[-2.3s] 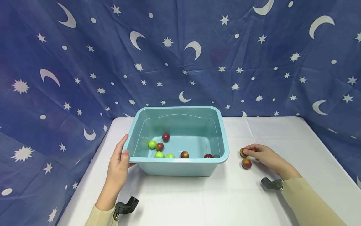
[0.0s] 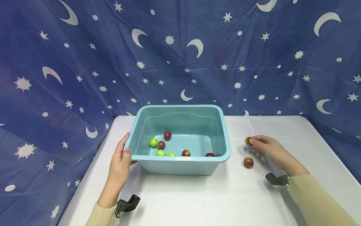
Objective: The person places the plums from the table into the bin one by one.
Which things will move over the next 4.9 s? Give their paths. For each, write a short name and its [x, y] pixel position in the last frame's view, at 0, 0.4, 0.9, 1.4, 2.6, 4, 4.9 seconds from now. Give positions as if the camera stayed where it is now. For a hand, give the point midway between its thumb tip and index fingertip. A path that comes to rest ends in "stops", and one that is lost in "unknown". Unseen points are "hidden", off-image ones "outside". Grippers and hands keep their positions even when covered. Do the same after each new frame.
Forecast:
red-yellow plum: [249, 141] [243, 122] [229, 110] [215, 107] [185, 109] [169, 150] [169, 150]
right hand: [249, 140] [244, 121] [229, 109] [216, 106] [185, 108] [183, 117] [227, 111]

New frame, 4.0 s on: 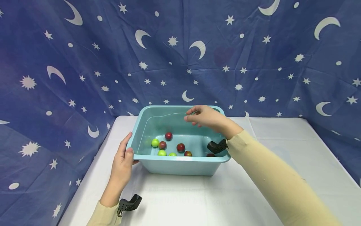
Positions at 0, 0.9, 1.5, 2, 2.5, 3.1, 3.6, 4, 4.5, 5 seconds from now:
red-yellow plum: [250, 163] [250, 163] [250, 163] [250, 163] [250, 163] [249, 163] [249, 163] [249, 163] [251, 152] [249, 130]
right hand: [185, 117] [229, 112] [240, 127] [245, 141] [248, 151] [247, 160] [246, 163] [247, 162] [248, 154] [246, 132]

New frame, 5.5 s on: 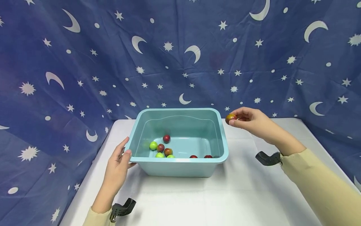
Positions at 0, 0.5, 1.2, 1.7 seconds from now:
red-yellow plum: [230, 119] [207, 108] [185, 116] [184, 121]
right hand: [229, 121] [206, 110] [185, 118] [184, 123]

